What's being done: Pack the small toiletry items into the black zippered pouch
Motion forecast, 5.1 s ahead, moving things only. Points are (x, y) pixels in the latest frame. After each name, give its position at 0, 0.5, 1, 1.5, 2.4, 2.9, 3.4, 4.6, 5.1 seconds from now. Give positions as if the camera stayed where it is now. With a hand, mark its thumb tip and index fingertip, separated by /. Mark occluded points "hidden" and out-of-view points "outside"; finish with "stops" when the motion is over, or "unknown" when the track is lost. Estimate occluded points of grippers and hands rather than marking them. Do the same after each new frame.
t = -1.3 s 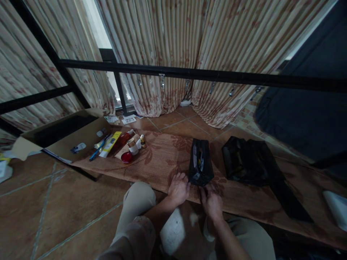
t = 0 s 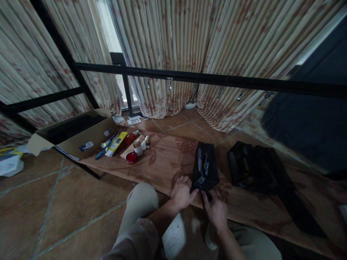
right hand: (204, 192)/(206, 193) (206, 192)/(205, 193) (206, 188)/(205, 188) (206, 186)/(204, 189) (206, 186)/(206, 187) stops

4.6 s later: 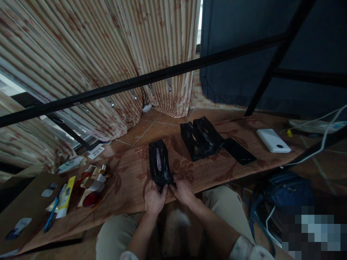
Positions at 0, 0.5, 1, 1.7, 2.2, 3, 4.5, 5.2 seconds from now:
small black zippered pouch: (160, 163) (160, 164) (160, 163) (161, 163) (161, 164) (157, 162) (150, 155) (147, 152)
left hand: (166, 186)/(161, 180) (166, 186)/(160, 180) (165, 186)/(160, 180) (165, 186)/(160, 182) (164, 187)/(160, 183) (155, 185)/(156, 182) (139, 168)/(137, 161) (140, 160)/(130, 152)
right hand: (171, 185)/(172, 181) (171, 185)/(171, 181) (171, 184)/(172, 181) (171, 184)/(171, 180) (167, 183)/(172, 181) (167, 180)/(168, 182) (171, 162)/(169, 156) (158, 156)/(159, 148)

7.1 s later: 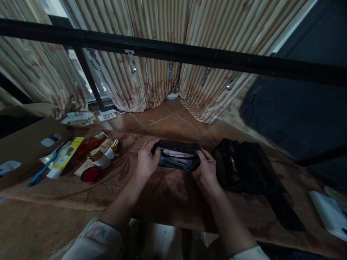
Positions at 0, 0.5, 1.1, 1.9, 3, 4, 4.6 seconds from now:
left hand: (158, 149)/(161, 140) (156, 148)/(160, 146) (161, 156)/(162, 159) (160, 148)/(161, 148) (161, 152)/(163, 155) (163, 155)/(164, 158) (164, 160)/(163, 159)
right hand: (199, 151)/(198, 148) (199, 151)/(199, 149) (196, 152)/(201, 155) (200, 151)/(197, 156) (199, 155)/(197, 155) (198, 160)/(189, 155) (191, 159)/(191, 162)

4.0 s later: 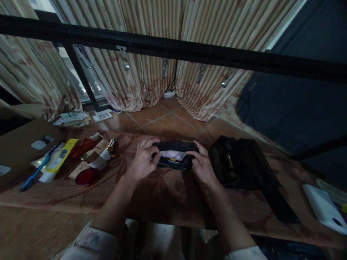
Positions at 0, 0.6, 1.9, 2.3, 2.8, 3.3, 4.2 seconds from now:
left hand: (160, 155)/(161, 157) (161, 159)/(160, 158) (160, 154)/(165, 155) (160, 152)/(164, 152) (162, 154)/(165, 155) (159, 151)/(163, 152) (160, 152)/(161, 145)
right hand: (195, 158)/(186, 154) (189, 158)/(189, 161) (188, 157)/(189, 143) (187, 157)/(189, 143) (187, 158)/(190, 143) (186, 158)/(189, 143) (188, 155)/(187, 148)

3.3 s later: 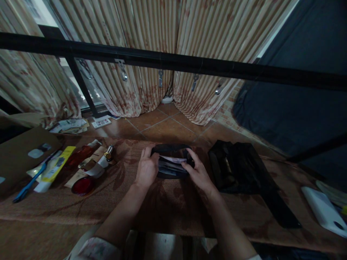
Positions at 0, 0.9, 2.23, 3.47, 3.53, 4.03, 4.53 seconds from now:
small black zippered pouch: (172, 161) (172, 160) (170, 158) (178, 171) (178, 171) (180, 171) (181, 172)
left hand: (157, 157)/(161, 158) (158, 158)/(158, 151) (148, 162)/(153, 146) (168, 160)/(172, 160) (170, 162)/(177, 163) (169, 164)/(172, 161) (182, 203)/(181, 192)
right hand: (184, 163)/(186, 149) (185, 161)/(185, 153) (186, 169)/(187, 163) unknown

